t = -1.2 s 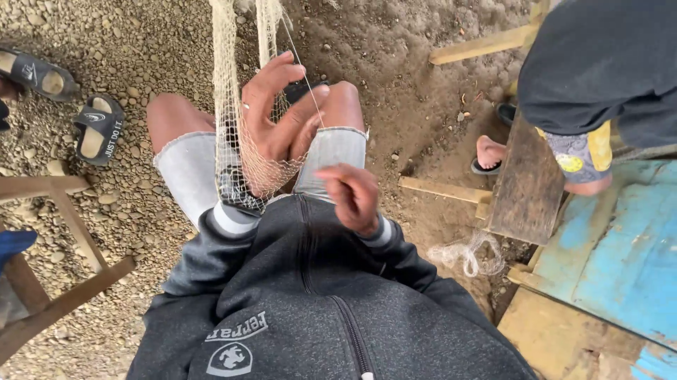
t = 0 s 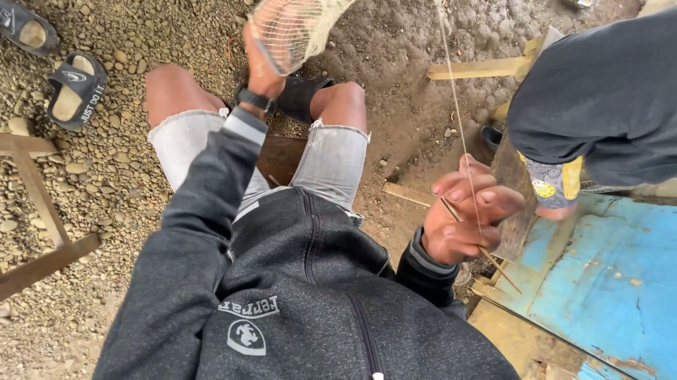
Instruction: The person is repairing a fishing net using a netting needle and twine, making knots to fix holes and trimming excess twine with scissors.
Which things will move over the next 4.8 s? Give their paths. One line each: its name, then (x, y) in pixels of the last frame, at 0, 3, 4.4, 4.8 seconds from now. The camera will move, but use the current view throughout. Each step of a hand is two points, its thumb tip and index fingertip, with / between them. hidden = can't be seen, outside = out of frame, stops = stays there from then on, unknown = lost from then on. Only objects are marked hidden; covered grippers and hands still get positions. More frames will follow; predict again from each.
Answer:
beige fishing net: (296, 30) outside outside outside
thin netting needle with twine: (481, 246) hidden (278, 162) (277, 156)
left hand: (275, 23)/(282, 3) outside outside (160, 4)/outside
right hand: (463, 250)/(439, 235) (275, 171)/(280, 171) (262, 134)/(260, 125) (255, 132)/(248, 115)

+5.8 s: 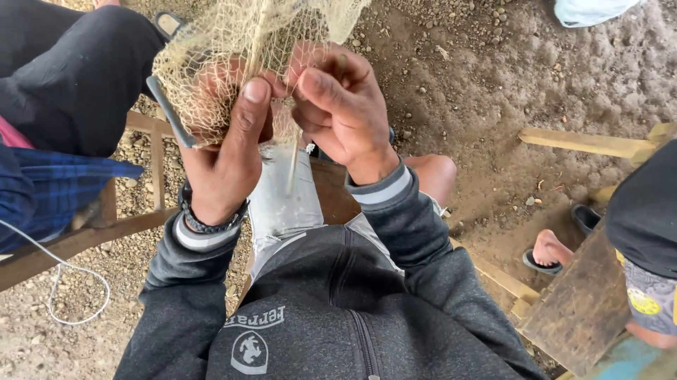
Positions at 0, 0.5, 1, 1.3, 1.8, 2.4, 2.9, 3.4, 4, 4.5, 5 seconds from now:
beige fishing net: (238, 58) (286, 53) (286, 46) (299, 37) (292, 55) (297, 49) (329, 19) (289, 26) (271, 37) (307, 51) (340, 37)
thin netting needle with twine: (292, 167) (343, 133) (324, 141) (290, 156) (322, 143) (316, 140) (326, 142) (315, 123) (320, 116) (328, 161) (336, 164)
flat bamboo gauge stick: (341, 65) (386, 79) (374, 79) (355, 84) (370, 93) (373, 89) (377, 83) (344, 176) (332, 207) stops
left hand: (258, 87)/(282, 97) (302, 60)/(327, 68) (318, 66)/(312, 93) (311, 63)/(308, 105) (299, 76)/(321, 82) (309, 59)/(328, 69) (339, 49)/(361, 41) (294, 42)/(307, 54) (290, 42)/(299, 53) (327, 69)/(314, 100) (352, 77)/(379, 76)
right hand: (315, 82)/(294, 74) (350, 88)/(346, 83) (346, 84)/(340, 85) (353, 82)/(354, 83) (350, 92)/(345, 97) (353, 91)/(353, 96) (365, 84)/(363, 93) (394, 84)/(374, 82) (329, 184)/(330, 179) (343, 111)/(336, 92) (355, 160)/(344, 154)

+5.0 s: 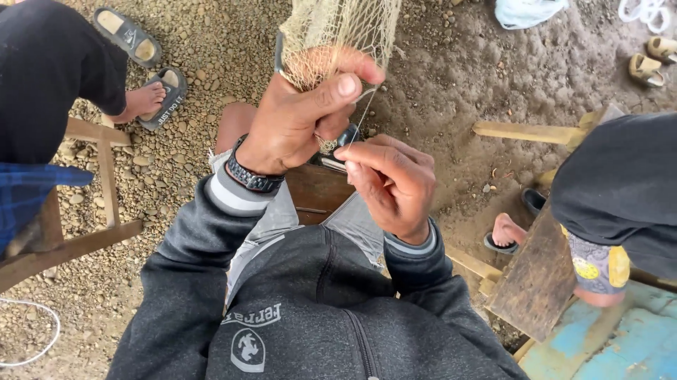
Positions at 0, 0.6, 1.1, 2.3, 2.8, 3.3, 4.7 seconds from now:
beige fishing net: (338, 37) outside outside outside (310, 42) (315, 50) (292, 63)
thin netting needle with twine: (334, 164) hidden hidden (279, 86) hidden hidden hidden
green-handled scissors: hidden outside outside hidden (280, 251) (333, 245) (356, 271)
left hand: (352, 77)/(375, 76) outside (376, 54)/(380, 52) outside (347, 33)/(341, 42) (350, 48)/(352, 52) (289, 49)/(269, 61)
right hand: (353, 159)/(341, 153) (235, 192)/(241, 200) outside (180, 179)/(174, 158) (284, 250)/(272, 250) (334, 232)/(319, 242) (364, 273)/(340, 264)

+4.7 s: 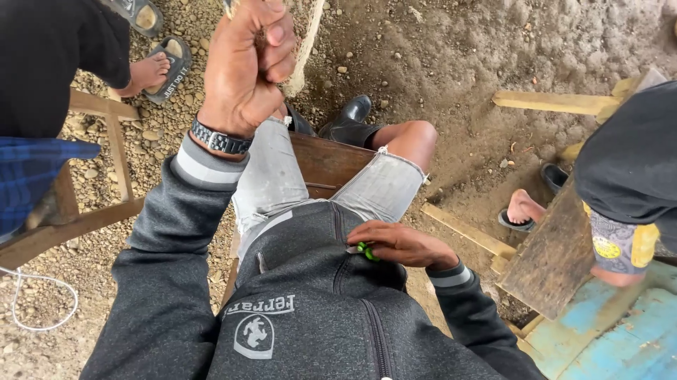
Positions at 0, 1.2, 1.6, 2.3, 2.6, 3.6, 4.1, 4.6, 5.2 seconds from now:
beige fishing net: (286, 26) (303, 46) (324, 62) stops
green-handled scissors: (364, 250) (372, 143) (372, 81) (369, 76) (367, 76) (369, 78) (365, 75) (374, 72) (375, 73)
left hand: (281, 10)/(260, 25) (327, 78)/(329, 62) (348, 101)/(353, 80) (346, 100)/(351, 77) (343, 100)/(349, 82) (344, 105)/(350, 84) (347, 105)/(350, 82) (347, 101)/(353, 77) (344, 100)/(351, 80)
right hand: (372, 252)/(347, 243) (355, 158)/(376, 128) (349, 103)/(377, 76) (355, 100)/(371, 76) (350, 104)/(368, 84) (338, 107)/(366, 81) (338, 103)/(358, 81) stops

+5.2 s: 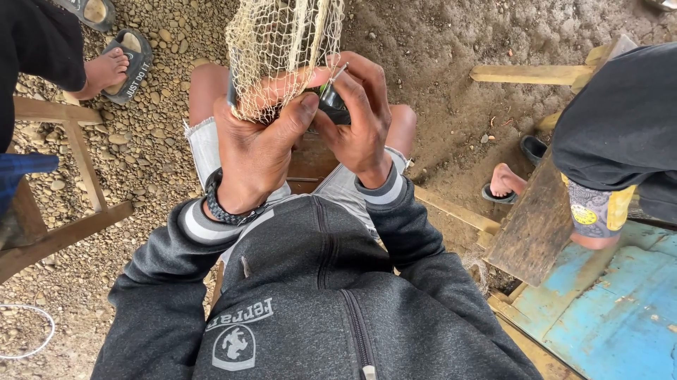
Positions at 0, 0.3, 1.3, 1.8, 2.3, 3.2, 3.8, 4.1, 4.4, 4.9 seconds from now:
beige fishing net: (284, 53) (284, 52) (245, 87) (226, 64) (194, 24) (172, 34) (179, 37) (175, 38) (164, 23) (231, 7)
flat bamboo gauge stick: (305, 179) (305, 179) (305, 179) (305, 179) hidden hidden hidden hidden outside (341, 11)
green-handled scissors: (330, 83) (325, 86) (321, 137) (301, 152) (301, 158) stops
left hand: (313, 95)/(318, 72) (312, 96)/(318, 72) (234, 73)/(244, 91) unknown
right hand: (307, 97)/(326, 70) (310, 91)/(318, 75) (335, 146)/(325, 136) (302, 164)/(308, 162) (293, 178)/(298, 174) (342, 298)/(326, 311) outside outside/(292, 5) outside (291, 21)/(288, 18)

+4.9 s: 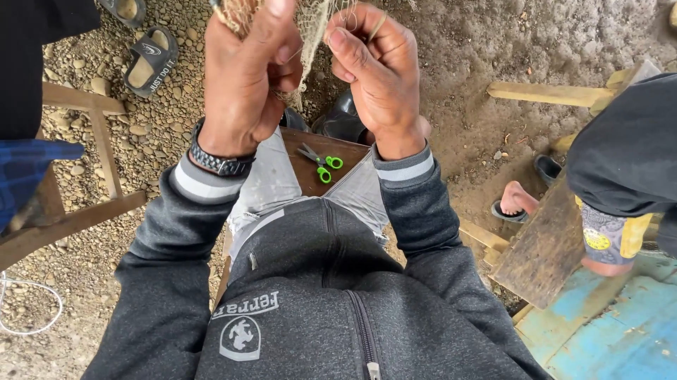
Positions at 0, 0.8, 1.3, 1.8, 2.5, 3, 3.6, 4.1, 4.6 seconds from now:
beige fishing net: (280, 21) (260, 16) (247, 16) (247, 26) (231, 29) (241, 25) stops
flat bamboo gauge stick: (377, 27) (376, 41) (358, 12) (324, 26) (298, 20) (293, 24) (301, 33) (274, 36) (263, 44)
left hand: outside/(290, 10) (305, 21)/(289, 47) (283, 33)/(283, 46) (273, 46)/(274, 44) (262, 47)/(272, 51) (269, 47)/(279, 50) (263, 52)/(275, 66) (272, 51)/(273, 45) (271, 49)/(274, 65)
right hand: (333, 36)/(330, 33) (335, 38)/(326, 40) (307, 25)/(297, 21) (356, 38)/(322, 17) (336, 16)/(336, 18) (324, 9)/(321, 22) (322, 18)/(324, 32) (304, 21)/(308, 31) (312, 25)/(314, 31)

